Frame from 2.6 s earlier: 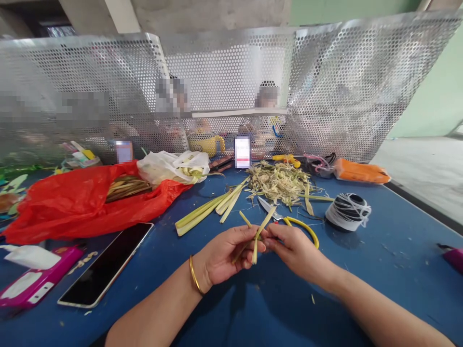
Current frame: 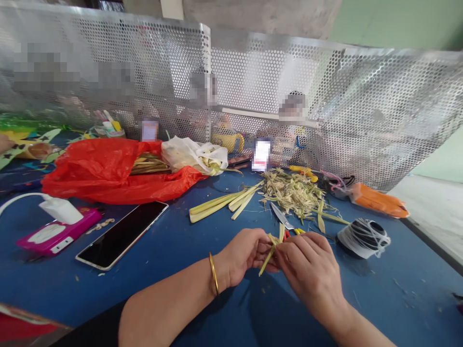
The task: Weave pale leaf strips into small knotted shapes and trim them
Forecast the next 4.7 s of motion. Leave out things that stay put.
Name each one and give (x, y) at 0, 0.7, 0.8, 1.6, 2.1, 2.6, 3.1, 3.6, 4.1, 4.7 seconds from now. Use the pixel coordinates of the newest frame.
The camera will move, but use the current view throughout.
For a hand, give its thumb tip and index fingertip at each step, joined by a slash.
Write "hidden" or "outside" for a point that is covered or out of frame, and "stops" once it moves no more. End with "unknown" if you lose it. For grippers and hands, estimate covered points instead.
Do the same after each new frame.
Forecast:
cross-shaped woven leaf knot: (275, 246) (278, 241) (278, 241) (271, 235) (276, 240) (276, 240) (274, 239) (274, 243) (275, 247) (280, 259)
left hand: (275, 241)/(284, 252) (285, 241)/(288, 246) (284, 240)/(288, 245) (276, 235)/(275, 236) (281, 245)/(283, 248) (281, 243)/(277, 238) (278, 241)/(270, 233) (276, 246)/(271, 237) (274, 248)/(269, 244) (278, 263)/(276, 256)
right hand: (282, 248)/(278, 255) (282, 242)/(280, 250) (280, 238)/(283, 248) (283, 243)/(272, 235) (281, 241)/(282, 249) (279, 236)/(284, 247) (284, 233)/(282, 241) (276, 242)/(280, 251) stops

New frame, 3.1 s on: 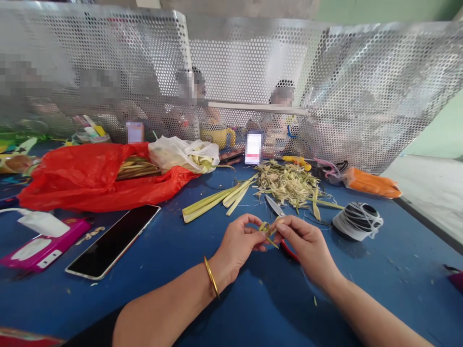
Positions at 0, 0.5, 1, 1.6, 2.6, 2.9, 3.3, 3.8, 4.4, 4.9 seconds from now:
cross-shaped woven leaf knot: (268, 231) (269, 235) (270, 239) (275, 251) (281, 256) (269, 237) (272, 239) (264, 229) (269, 229) (265, 227)
left hand: (272, 233)/(263, 226) (270, 238)/(265, 230) (269, 240)/(264, 236) (273, 254)/(271, 247) (291, 257)/(278, 273) (280, 241)/(278, 250) (281, 240)/(276, 251) (279, 230)/(271, 241) (278, 228)/(275, 229) (274, 228)/(269, 230)
right hand: (276, 224)/(275, 233) (270, 234)/(275, 242) (268, 235)/(277, 241) (270, 234)/(276, 244) (274, 226)/(278, 236) (273, 226)/(276, 235) (281, 223)/(281, 230) (268, 256)/(259, 251) (274, 258)/(262, 255) (273, 235)/(277, 247)

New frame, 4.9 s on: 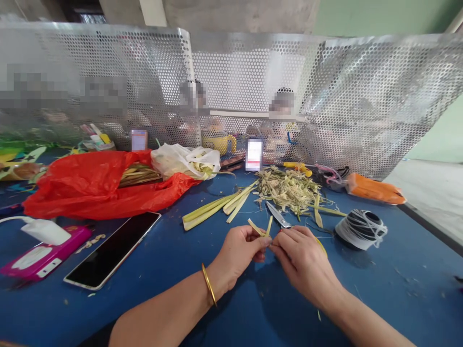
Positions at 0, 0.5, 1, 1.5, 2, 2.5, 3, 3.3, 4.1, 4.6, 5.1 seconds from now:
cross-shaped woven leaf knot: (265, 235) (267, 244) (271, 254) (275, 268) (266, 230) (264, 231) (258, 228) (261, 230) (265, 238) (270, 247) (273, 261)
left hand: (274, 237)/(270, 239) (274, 238)/(270, 247) (280, 255)/(277, 261) (285, 264)/(280, 279) (271, 227)/(273, 233) (272, 233)/(269, 228) (265, 227)/(261, 225) (264, 224)/(265, 229) (270, 238)/(270, 235) (279, 248)/(275, 258) (280, 261)/(278, 269)
right hand: (273, 243)/(278, 257) (276, 230)/(280, 245) (275, 237)/(278, 247) (272, 240)/(277, 249) (279, 238)/(282, 251) (264, 251)/(270, 274) (264, 256)/(272, 277) (272, 244)/(273, 247) (266, 251)/(270, 268) (274, 234)/(282, 248) (272, 241)/(274, 250)

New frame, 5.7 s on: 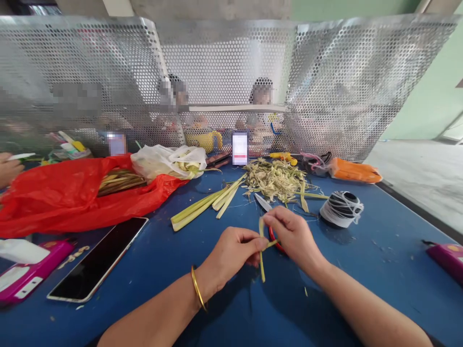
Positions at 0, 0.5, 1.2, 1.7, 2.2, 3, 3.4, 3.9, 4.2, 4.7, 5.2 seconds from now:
cross-shaped woven leaf knot: (262, 247) (252, 222) (247, 219) (247, 224) (240, 217) (254, 238) stops
wide pale leaf strip: (303, 199) (303, 199) (303, 199) (303, 199) (303, 199) (303, 188) (270, 192) (255, 204) (253, 203) (269, 201) (282, 205)
left hand: (268, 238)/(264, 255) (256, 226)/(257, 223) (246, 209)/(251, 216) (252, 216)/(252, 225) (245, 207)/(245, 219) (244, 207)/(245, 213) (279, 201)/(277, 198) (268, 205)/(261, 208) (271, 210)/(261, 212) (259, 202)/(254, 202) (283, 207)/(278, 211)
right hand: (267, 218)/(265, 224) (251, 252)/(241, 247) (265, 223)/(262, 222) (260, 233)/(261, 245) (263, 227)/(266, 235) (299, 192)/(298, 197) (283, 201)/(284, 207) (272, 212)/(271, 212) (269, 217)/(272, 221) (290, 194)/(291, 203) (286, 197)/(289, 203)

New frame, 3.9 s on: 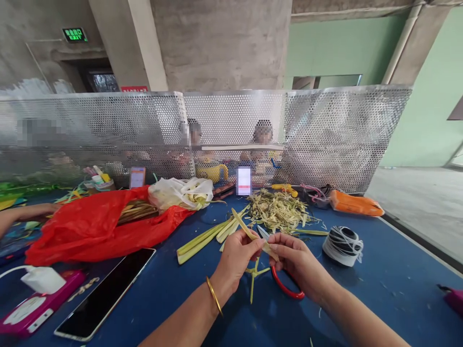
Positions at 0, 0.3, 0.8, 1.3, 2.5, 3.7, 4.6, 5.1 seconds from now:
wide pale leaf strip: (255, 237) (252, 236) (267, 234) (280, 239) (246, 210) (253, 220) (261, 232) (276, 251)
red and yellow scissors: (279, 260) (279, 260) (279, 260) (279, 260) (285, 233) (278, 245) (288, 246) (289, 247)
left hand: (266, 239)/(260, 241) (269, 244)/(260, 246) (258, 236)/(254, 235) (280, 241)/(276, 245) (248, 212)/(246, 213) (256, 222)/(256, 221) (268, 229)/(268, 220) (285, 242)/(282, 241)
right hand: (269, 246)/(269, 246) (266, 251)/(270, 255) (284, 229)/(287, 237) (282, 232)/(285, 237) (280, 240)/(276, 232) (269, 250)/(273, 247) (286, 244)/(286, 240) (279, 235)/(281, 240)

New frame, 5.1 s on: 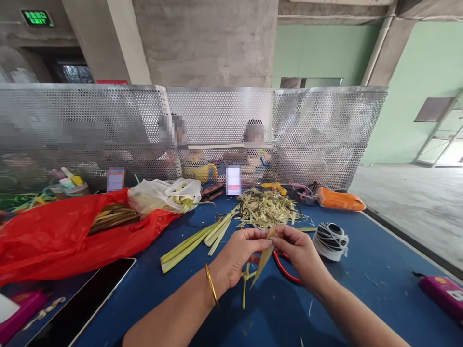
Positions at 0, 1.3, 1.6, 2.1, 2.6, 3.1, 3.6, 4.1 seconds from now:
wide pale leaf strip: (265, 253) (261, 235) (265, 230) (267, 244) (258, 232) (258, 230) (264, 232) (268, 236)
left hand: (275, 243)/(272, 242) (266, 228)/(266, 244) (273, 237)/(269, 241) (264, 243)/(266, 247) (270, 235)/(268, 241) (265, 230)/(262, 238) (270, 232)/(270, 239) (273, 234)/(273, 241)
right hand: (268, 236)/(270, 241) (293, 241)/(282, 235) (266, 268)/(256, 261) (274, 240)/(274, 246) (268, 239)/(274, 256) (271, 247)/(260, 244) (269, 242)/(271, 247) (270, 243)/(273, 238)

